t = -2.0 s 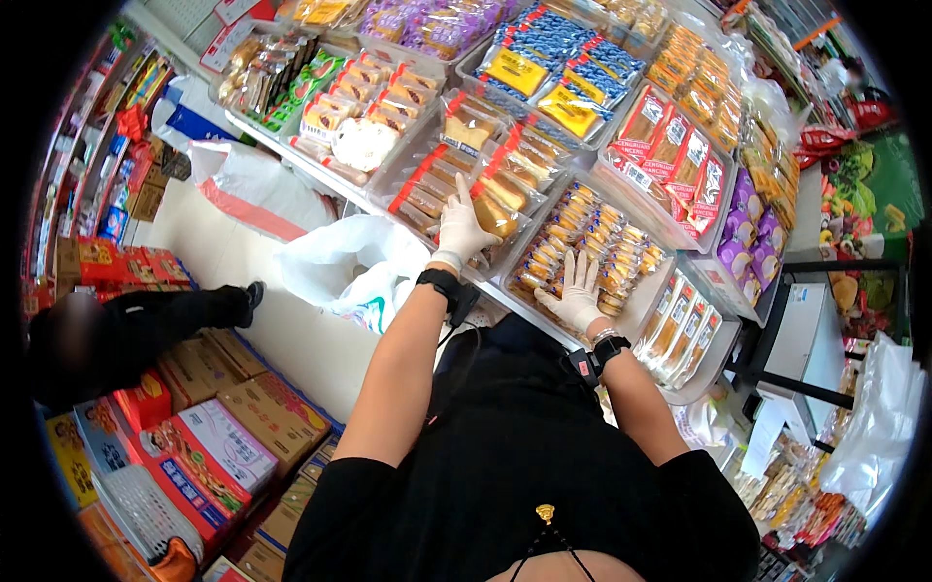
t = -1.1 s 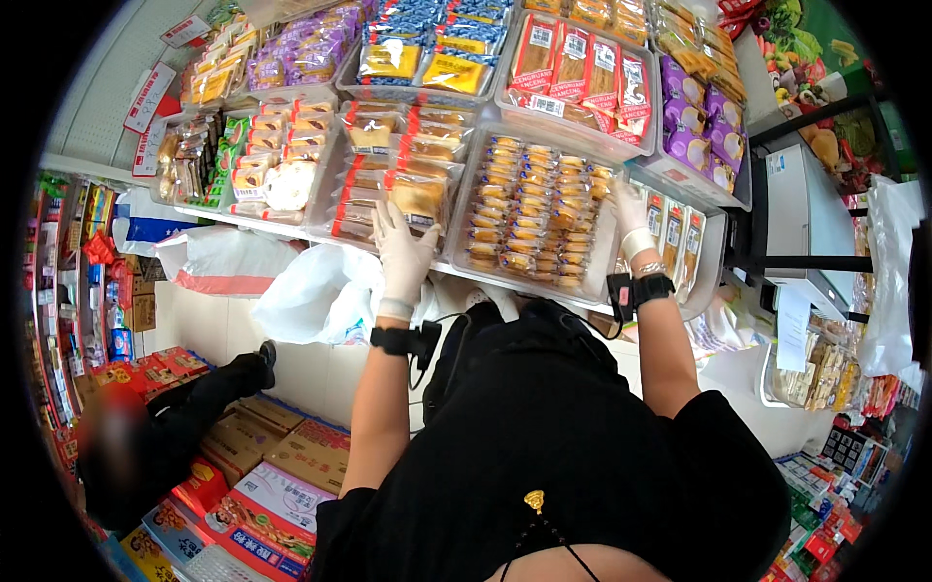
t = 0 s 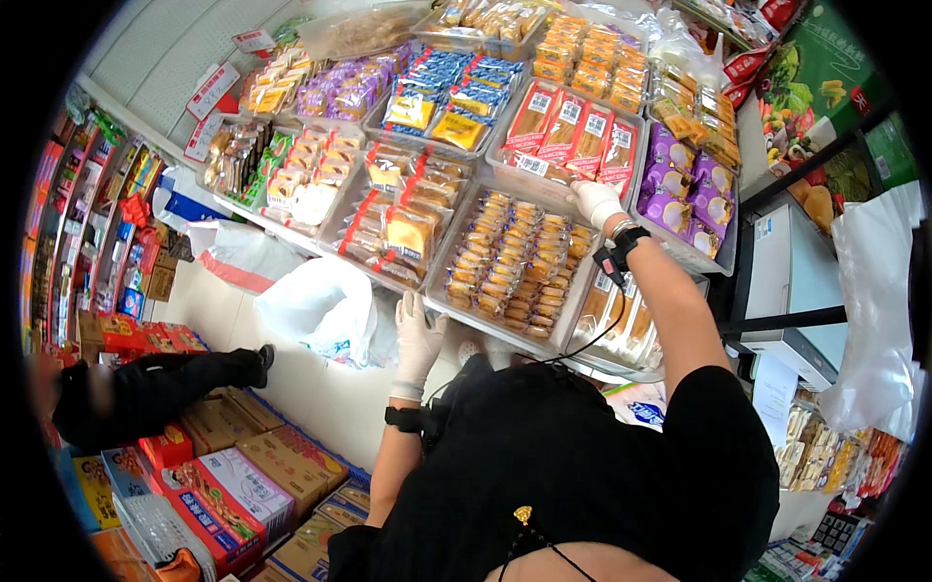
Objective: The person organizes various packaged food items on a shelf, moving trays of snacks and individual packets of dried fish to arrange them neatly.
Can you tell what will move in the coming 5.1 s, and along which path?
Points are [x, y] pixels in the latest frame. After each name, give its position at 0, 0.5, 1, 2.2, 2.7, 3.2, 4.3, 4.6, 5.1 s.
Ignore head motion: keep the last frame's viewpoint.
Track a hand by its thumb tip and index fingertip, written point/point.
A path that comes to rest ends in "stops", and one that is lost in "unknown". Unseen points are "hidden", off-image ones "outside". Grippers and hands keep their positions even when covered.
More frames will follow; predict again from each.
clear plastic bin for red packets: [569, 143] [568, 145] [559, 165] [543, 237] [523, 270] stops
first pair of red snack packets: [603, 148] [603, 148] [603, 148] [603, 148] [603, 148] [603, 148] [603, 148] [556, 242] [557, 241]
second pair of red snack packets: [546, 122] [546, 122] [546, 122] [546, 122] [546, 122] [546, 122] [546, 122] [476, 246] [476, 240]
left hand: [443, 319]/[415, 292] [423, 295]/[408, 271] [468, 259]/[457, 245] [458, 299]/[454, 259] [445, 336]/[437, 311] [489, 301]/[438, 266] [501, 295]/[481, 284] [492, 293]/[480, 291] [461, 282]/[456, 284]
right hand: [567, 198]/[576, 193] [574, 184]/[587, 186] [568, 220]/[584, 224] [612, 303]/[619, 251] [596, 310]/[602, 263] [586, 292]/[598, 251] [545, 295]/[567, 249] [547, 296]/[563, 254] [559, 282]/[565, 274]

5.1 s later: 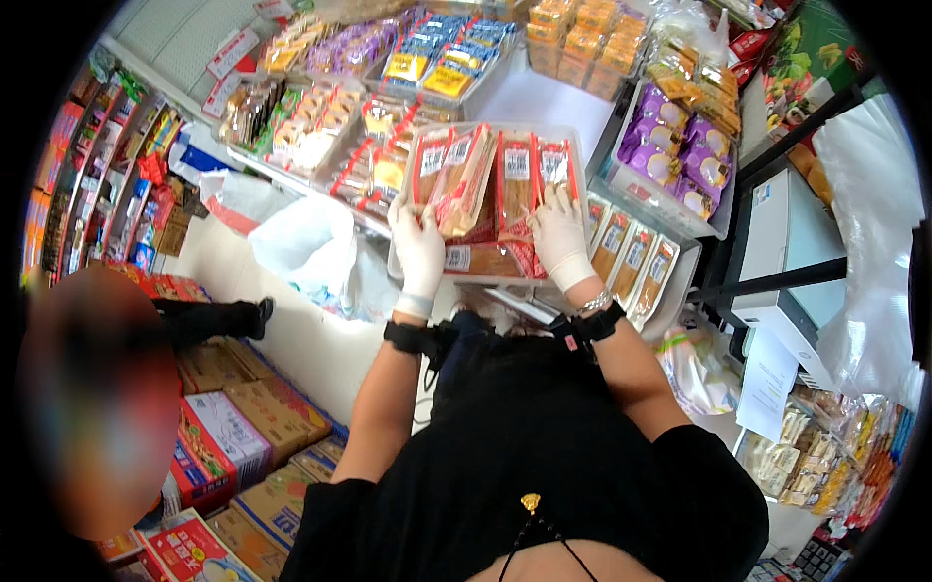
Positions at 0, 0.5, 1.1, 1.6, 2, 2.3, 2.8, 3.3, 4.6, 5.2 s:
first pair of red snack packets: [534, 185] [534, 188] [630, 153] [648, 256] [653, 271] [658, 269] [668, 270] stops
second pair of red snack packets: [450, 178] [451, 179] [458, 176] [636, 203] [627, 229] [620, 251] [620, 251] [620, 251] hidden hidden
red snack packet with white label: [486, 260] [486, 260] [486, 260] [486, 260] [486, 260] [486, 260] [474, 220] [394, 196] hidden hidden
bunch of red snack packets: hidden hidden [573, 218] [573, 218] [573, 218] [573, 218] [549, 218] [583, 189] [647, 251] [647, 251]
red snack packet with white label: hidden hidden hidden hidden hidden hidden hidden [509, 207] [514, 193] [547, 206]
left hand: [426, 210]/[421, 212] [446, 215]/[436, 215] [423, 197]/[424, 206] [592, 208]/[592, 211] [616, 247]/[608, 245] [561, 218]/[561, 193] [434, 216]/[433, 211] [376, 195]/[376, 192] [472, 232]/[430, 208] [437, 201]/[433, 205]
right hand: [530, 222]/[538, 216] [528, 216]/[537, 214] [667, 191]/[663, 185] [648, 283]/[653, 279] [661, 266]/[652, 259] [627, 267]/[643, 251] [545, 257]/[555, 228] [618, 184]/[617, 175] [510, 204]/[534, 191] [567, 205]/[561, 203]

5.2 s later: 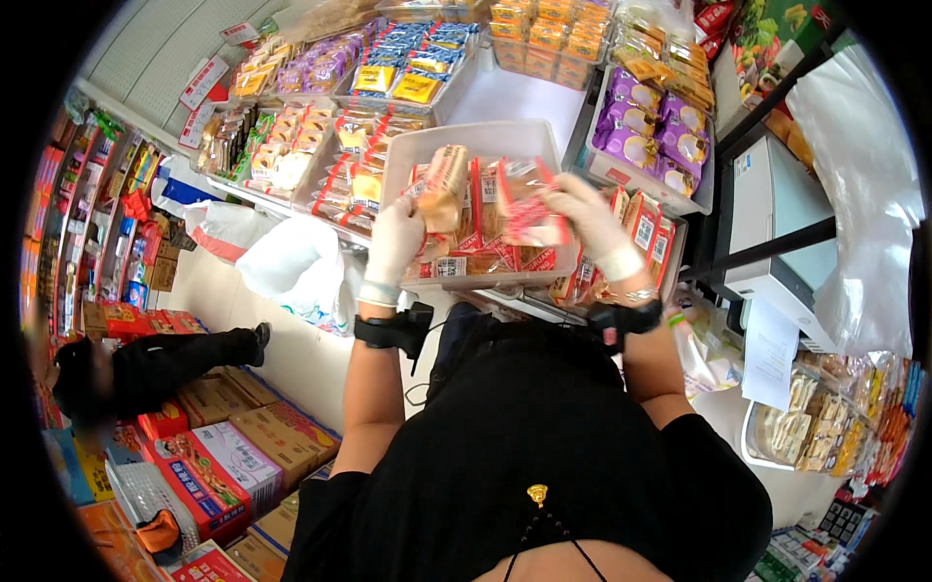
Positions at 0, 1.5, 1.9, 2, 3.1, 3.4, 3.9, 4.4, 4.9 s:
bunch of red snack packets: [441, 189] [592, 225] [592, 225] [592, 225] hidden hidden hidden hidden hidden
red snack packet with white label: hidden [486, 264] [481, 266] [465, 251] [396, 274] [386, 262] [376, 258] stops
red snack packet with white label: hidden [494, 200] [494, 200] [494, 200] [498, 216] [492, 213] [476, 201] [440, 195] [457, 207]
left hand: [419, 207]/[415, 211] [466, 267]/[451, 240] [462, 269]/[456, 252] [450, 246]/[442, 239] [376, 257]/[385, 252] [370, 242]/[380, 238] [355, 245]/[366, 239] stops
right hand: [548, 197]/[543, 196] [511, 254]/[522, 253] [518, 249]/[529, 257] [516, 243]/[527, 246] [489, 182]/[491, 169] [508, 175]/[505, 160] [508, 183]/[503, 164] [501, 172]/[496, 153] [500, 176]/[506, 176]

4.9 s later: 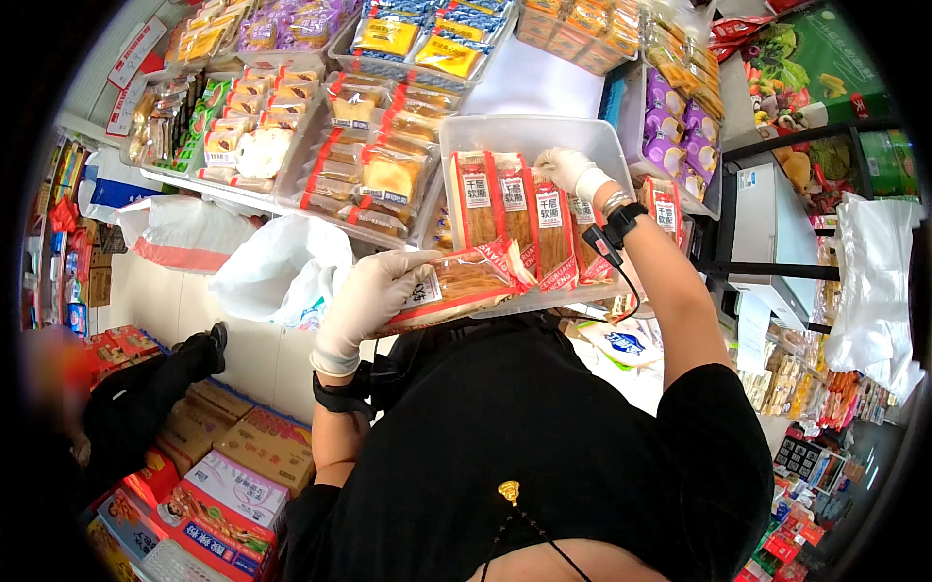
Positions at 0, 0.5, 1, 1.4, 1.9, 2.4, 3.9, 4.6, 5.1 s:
red snack packet with white label: [451, 285] [454, 282] [454, 279] [373, 250] [364, 262] [361, 259] [463, 287] stops
red snack packet with white label: [552, 227] [549, 209] [549, 191] stops
red snack packet with white label: [587, 227] [587, 227] [587, 227] [587, 227] [587, 227] [587, 227] [567, 210] [568, 198] [567, 205]
left hand: [425, 271]/[433, 258] [430, 266]/[436, 256] [430, 266]/[435, 253] [328, 246]/[336, 233] [321, 258]/[329, 244] [324, 256]/[331, 241] [442, 260]/[443, 258] stops
right hand: [537, 168]/[539, 166] [533, 166]/[531, 149] [518, 185]/[529, 155] [470, 195]/[466, 160] [469, 190]/[462, 159] [486, 257]/[465, 183] [543, 246]/[548, 171] [562, 242]/[564, 182] [568, 155]/[571, 152]

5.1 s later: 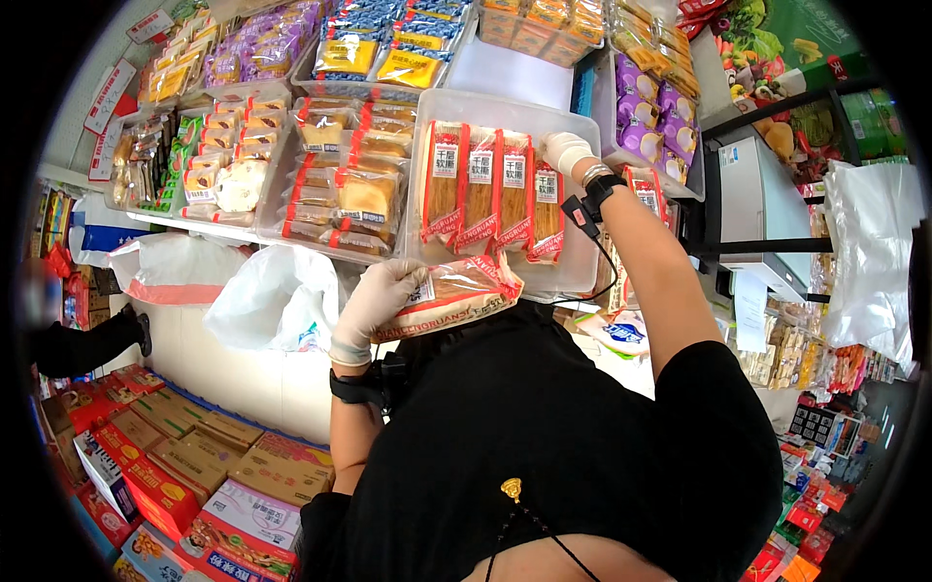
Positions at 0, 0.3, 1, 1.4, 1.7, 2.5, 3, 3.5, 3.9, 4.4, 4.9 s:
red snack packet with white label: [444, 295] [446, 297] [419, 255] [470, 170] [499, 142] [468, 197] [455, 185] [467, 171] [493, 194] [441, 180] [442, 167]
left hand: [422, 272]/[423, 272] [422, 273]/[424, 273] [384, 237]/[392, 240] [433, 196]/[415, 154] [431, 202]/[380, 152] [443, 177]/[406, 99] [450, 137]/[424, 80] [409, 113]/[384, 90] [481, 264]/[486, 195] [451, 211]/[464, 171] [429, 195]/[433, 157]
right hand: [542, 153]/[545, 149] [543, 144]/[554, 145] [505, 170]/[525, 138] [500, 129]/[470, 124] [562, 113]/[533, 105] [458, 151]/[458, 115] [477, 92]/[476, 82] [502, 83]/[474, 72] [514, 135]/[501, 132] [451, 126]/[448, 124] [455, 163]/[456, 149]

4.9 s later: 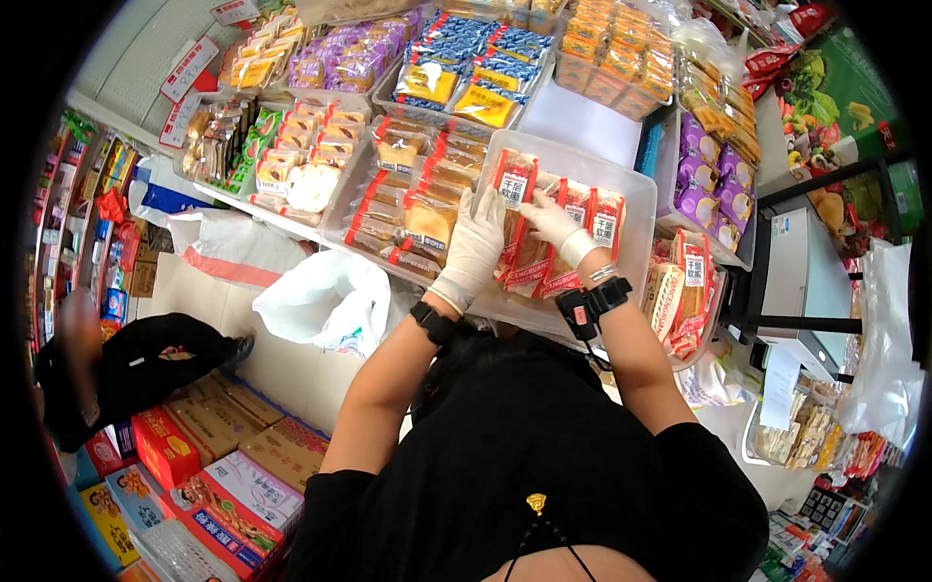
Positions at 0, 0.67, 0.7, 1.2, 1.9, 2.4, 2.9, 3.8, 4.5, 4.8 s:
red snack packet with white label: [692, 282] [692, 282] [692, 282] [692, 282] [683, 273] [738, 248] [531, 120] [583, 249] [545, 223] [545, 217]
left hand: [491, 231]/[500, 196] [517, 280]/[511, 206] [515, 283]/[514, 214] [538, 301]/[544, 236] [502, 262]/[511, 245] [515, 272]/[523, 238] [551, 227]/[509, 128] [543, 290]/[544, 252] [544, 290]/[528, 287] [549, 294]/[537, 287]
right hand: [519, 204]/[523, 190] [527, 213]/[515, 190] [528, 219]/[517, 196] [557, 240]/[550, 217] [687, 293]/[698, 295] [759, 289]/[767, 279] [577, 192]/[578, 153] [623, 195]/[608, 191] [557, 192]/[561, 186] [565, 184]/[566, 180]

